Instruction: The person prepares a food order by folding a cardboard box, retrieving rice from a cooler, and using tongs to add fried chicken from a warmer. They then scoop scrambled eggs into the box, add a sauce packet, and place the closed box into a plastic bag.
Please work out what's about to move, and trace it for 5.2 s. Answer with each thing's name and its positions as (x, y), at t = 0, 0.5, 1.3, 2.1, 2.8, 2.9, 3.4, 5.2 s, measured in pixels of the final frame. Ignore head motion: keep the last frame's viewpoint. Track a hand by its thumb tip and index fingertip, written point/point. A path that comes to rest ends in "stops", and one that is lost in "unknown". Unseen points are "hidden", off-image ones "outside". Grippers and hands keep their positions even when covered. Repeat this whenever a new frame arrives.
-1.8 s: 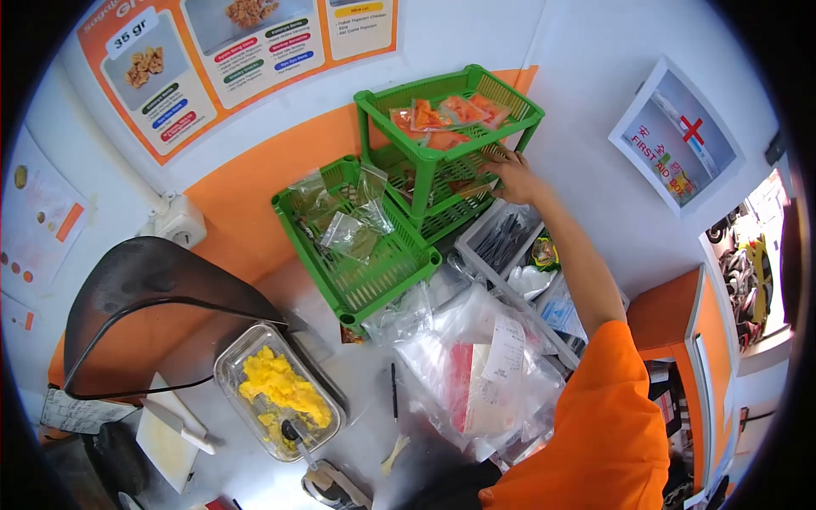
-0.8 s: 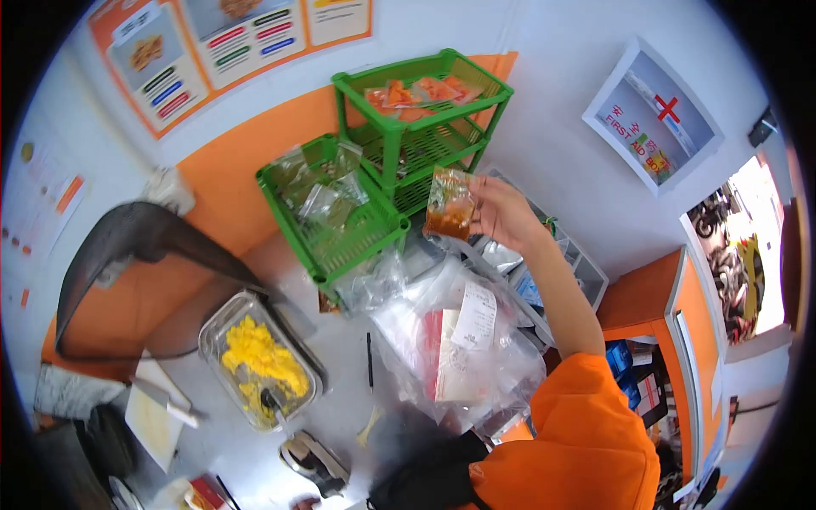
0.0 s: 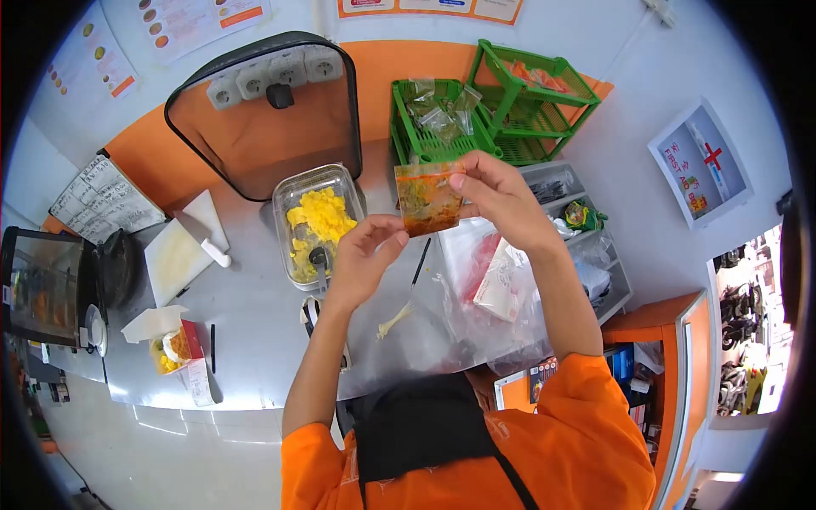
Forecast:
clear sauce packet: (427, 199) (432, 199) (427, 207) (435, 201) (445, 213) (454, 223) (424, 257) hidden
left hand: (403, 238)/(402, 228) (393, 226)/(403, 219) (408, 236)/(405, 237) (353, 230)/(385, 227) (405, 307)/(389, 277) (405, 314)/(386, 286) (358, 376)/(356, 359) unknown
right hand: (454, 175)/(449, 181) (455, 173)/(451, 176) (439, 179)/(436, 184) (439, 187)/(436, 189) (452, 214)/(449, 210) (463, 221)/(459, 217) (415, 263)/(414, 258) unknown

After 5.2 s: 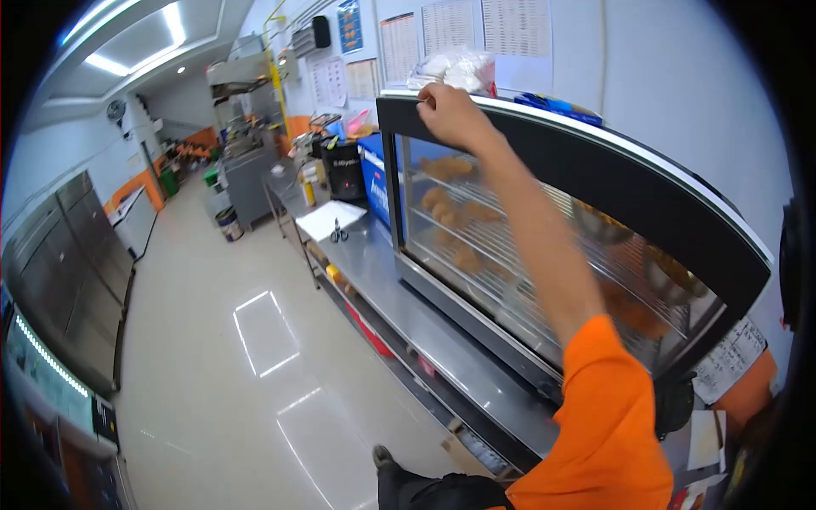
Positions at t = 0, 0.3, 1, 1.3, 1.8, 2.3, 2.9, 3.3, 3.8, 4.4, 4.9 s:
white paper tissue: hidden hidden hidden hidden hidden hidden (426, 63) (438, 366) outside hidden hidden
blue and white plastic tissue pack: (455, 73) (439, 70) (425, 72) (407, 70) (410, 72) (413, 74) (406, 70) hidden hidden hidden hidden

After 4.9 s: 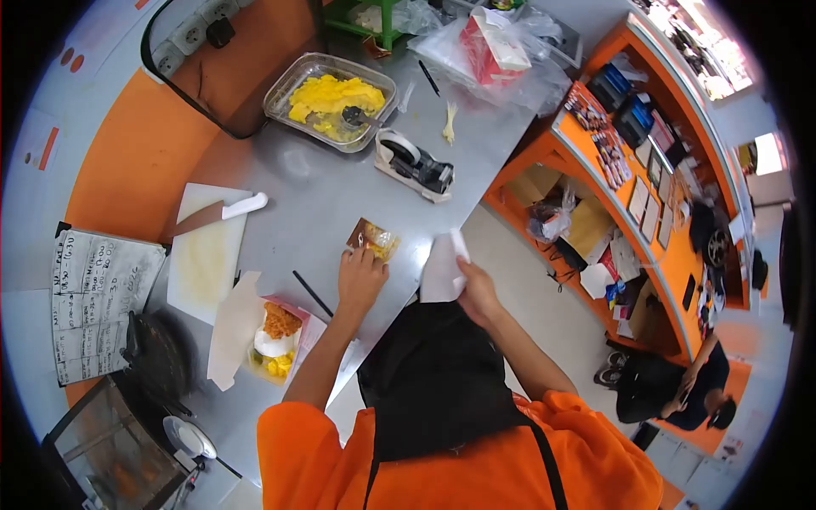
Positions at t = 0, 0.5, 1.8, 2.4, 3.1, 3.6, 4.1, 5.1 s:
clear sauce packet: (374, 238) hidden (373, 247) (360, 242) (343, 236) (357, 249) (293, 249) (349, 222)
white paper tissue: (444, 266) (382, 239) (381, 238) (372, 226) (319, 215) (334, 237) (392, 232) (350, 198)
left hand: (382, 265)/(378, 259) (392, 263)/(387, 251) (370, 242)/(360, 226) (359, 230)/(354, 229) (327, 226)/(323, 231) (331, 243)/(330, 241) (279, 242)/(280, 252) (322, 205)/(326, 214)
right hand: (460, 257)/(446, 257) (393, 229)/(378, 236) (386, 217)/(384, 231) (373, 202)/(376, 220) (336, 214)/(333, 226) (344, 226)/(347, 231) (399, 222)/(403, 224) (353, 208)/(347, 211)

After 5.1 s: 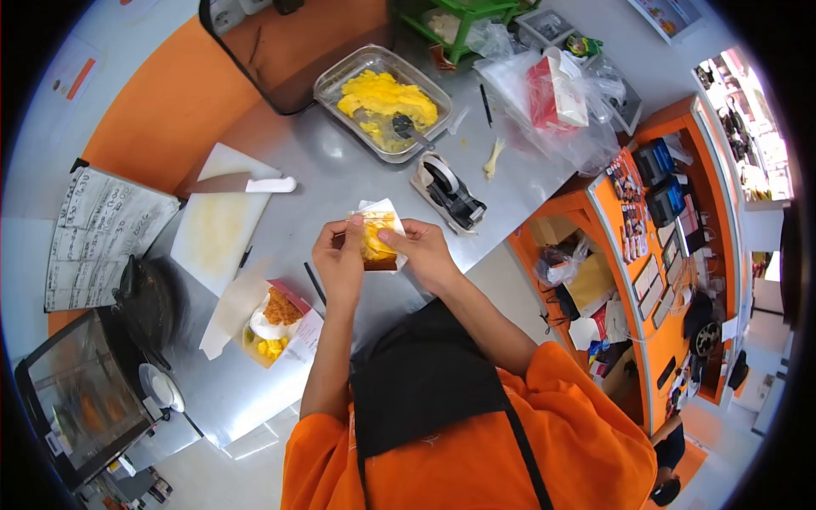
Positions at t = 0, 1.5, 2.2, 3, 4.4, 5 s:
clear sauce packet: (376, 241) (388, 230) (381, 230) (385, 243) (393, 275) (389, 274)
white paper tissue: (384, 219) (410, 248) (414, 246) (418, 245) (391, 266) (387, 225)
left hand: (356, 220)/(357, 229) (391, 220)/(391, 221) (375, 219)/(376, 219) (369, 253)/(369, 255) (387, 294)/(386, 295) (375, 291)/(373, 289)
right hand: (385, 231)/(378, 230) (424, 264)/(412, 257) (380, 255)/(373, 242) (422, 239)/(419, 231) (399, 253)/(394, 252) (397, 215)/(392, 208)

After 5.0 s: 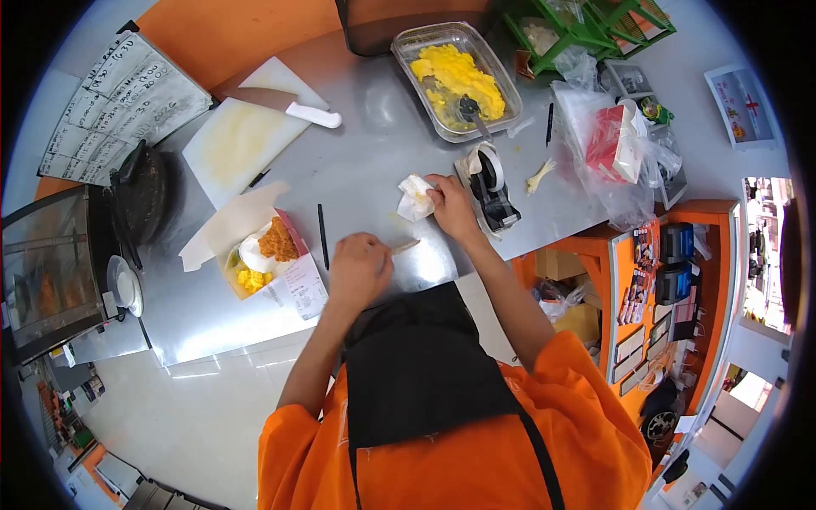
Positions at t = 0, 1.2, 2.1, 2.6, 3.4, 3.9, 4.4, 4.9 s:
clear sauce packet: (402, 246) (207, 261) (217, 263) (231, 257) stops
white paper tissue: (416, 198) (411, 225) stops
left hand: (385, 258)/(384, 255) (184, 271)/(180, 266) (228, 288)/(226, 282) (253, 372)/(260, 359) (208, 261)/(208, 254) (231, 268)/(231, 261) (212, 265)/(223, 266) (226, 272)/(229, 266)
right hand: (431, 191)/(429, 182) (208, 260)/(201, 244) (220, 267)/(219, 260) (346, 383)/(346, 351) (236, 230)/(267, 199) (267, 235)/(277, 219) (256, 226)/(270, 228) (267, 243)/(271, 214)

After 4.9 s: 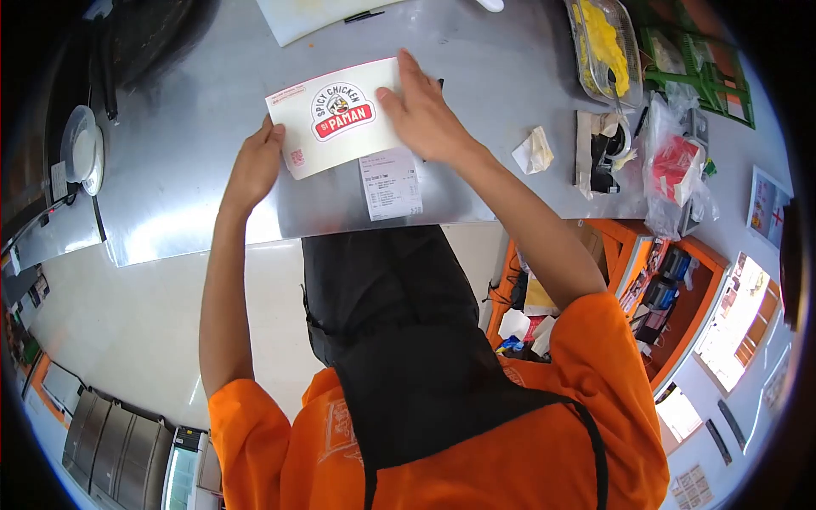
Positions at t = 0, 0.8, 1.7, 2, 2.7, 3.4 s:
black tongs: (105, 70) (105, 70) (105, 70) (81, 56) (356, 174) (410, 168)
fried chicken piece: (385, 105) (385, 105) (385, 105) (385, 105) (387, 104) (396, 88)
left hand: (281, 123)/(275, 118) (335, 162)/(335, 91) (210, 240)/(206, 211) (165, 284)/(172, 272) (230, 124)/(242, 97) (219, 118)/(236, 100)
right hand: (378, 97)/(391, 62) (437, 84)/(455, 58) (98, 90)/(105, 49) (89, 77)/(104, 41) (332, 268)/(412, 278) (409, 264)/(465, 235)

